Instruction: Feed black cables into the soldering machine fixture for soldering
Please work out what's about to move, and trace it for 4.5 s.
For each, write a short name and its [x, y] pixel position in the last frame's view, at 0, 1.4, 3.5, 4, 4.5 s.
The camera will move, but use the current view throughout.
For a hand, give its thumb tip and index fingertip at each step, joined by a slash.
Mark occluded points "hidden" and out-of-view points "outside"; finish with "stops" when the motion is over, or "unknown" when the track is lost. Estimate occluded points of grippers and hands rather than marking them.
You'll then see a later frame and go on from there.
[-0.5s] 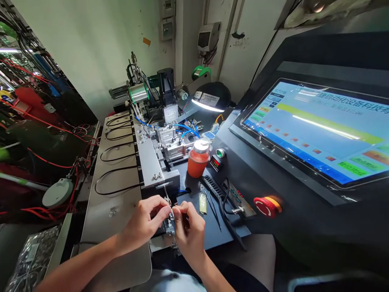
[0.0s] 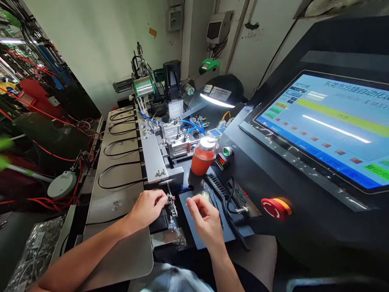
black cable: [97, 222] [98, 209] [97, 193] [97, 193] [102, 189]
right hand: [188, 198]/[189, 211] [175, 192]/[177, 203] unknown

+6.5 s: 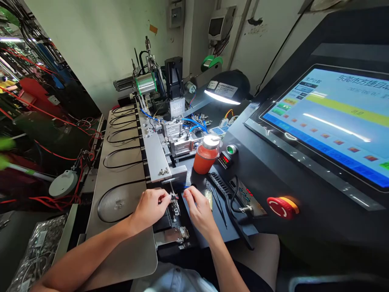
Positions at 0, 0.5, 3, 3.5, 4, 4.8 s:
black cable: [98, 208] [94, 206] [98, 183] stops
black cable: hidden hidden hidden [70, 215] [73, 224] [101, 217]
left hand: [169, 195]/[170, 204] [168, 198]/[174, 196] unknown

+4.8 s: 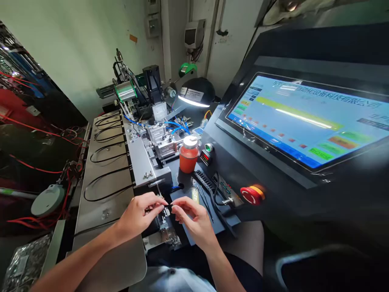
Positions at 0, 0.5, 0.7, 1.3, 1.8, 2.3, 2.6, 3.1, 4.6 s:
black cable: [85, 230] [78, 240] [76, 242] [63, 234] [66, 232] [82, 220] stops
left hand: [162, 205]/[167, 206] [162, 204]/[162, 213] [159, 201]/[159, 211] [156, 199]/[158, 209] [157, 199]/[159, 207] [156, 206]/[163, 203] [154, 203]/[159, 201] [152, 203]/[150, 207] [151, 204]/[149, 207]
right hand: [173, 204]/[172, 209] [170, 203]/[168, 210] [169, 201]/[167, 209] [178, 197]/[178, 207] [164, 193]/[169, 204] [164, 192]/[169, 204] [169, 193]/[168, 203] [175, 201]/[167, 202] [173, 201]/[166, 202]

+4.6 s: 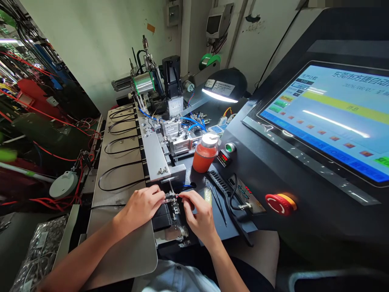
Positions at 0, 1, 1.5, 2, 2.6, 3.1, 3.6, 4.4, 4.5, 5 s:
black cable: [97, 208] [104, 193] [104, 193] [87, 201] [96, 208] [103, 212] [98, 209] [93, 206] stops
left hand: [163, 199]/[160, 201] [107, 190]/[103, 199] unknown

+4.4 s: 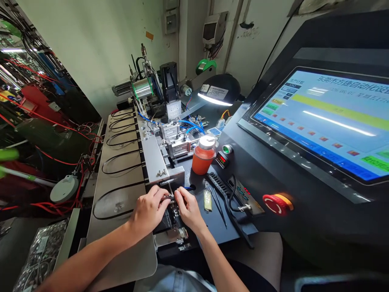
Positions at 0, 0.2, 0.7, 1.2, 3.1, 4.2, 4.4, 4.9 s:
black cable: [94, 209] [93, 208] [93, 211] [94, 211] [98, 187] stops
black cable: hidden hidden hidden hidden [69, 237] [97, 220] [95, 227] [84, 225]
left hand: [166, 197]/[169, 198] [166, 200]/[173, 198] [164, 200]/[168, 200] [163, 201]/[163, 203] [75, 190]/[78, 190] [174, 207]/[173, 215] [176, 204]/[173, 212] [167, 195]/[168, 205]
right hand: [176, 191]/[179, 202] [176, 191]/[179, 202] [181, 192]/[177, 199] [187, 201]/[179, 204] unknown

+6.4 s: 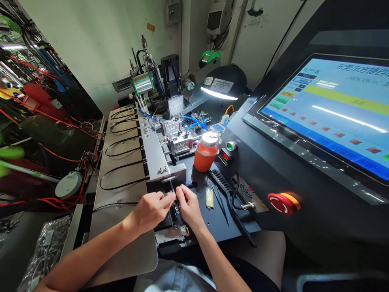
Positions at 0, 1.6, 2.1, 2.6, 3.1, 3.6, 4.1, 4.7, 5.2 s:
black cable: [100, 208] [84, 193] [84, 193] [95, 190] [101, 203] [97, 201] [106, 206] [100, 205] [100, 204]
right hand: [178, 187]/[182, 200] [207, 206]/[198, 211] [196, 207]/[188, 212] [195, 210]/[190, 218] [182, 202]/[180, 208] [181, 212]/[185, 225] [184, 205]/[181, 215] [198, 195]/[197, 206] [193, 194]/[191, 204]

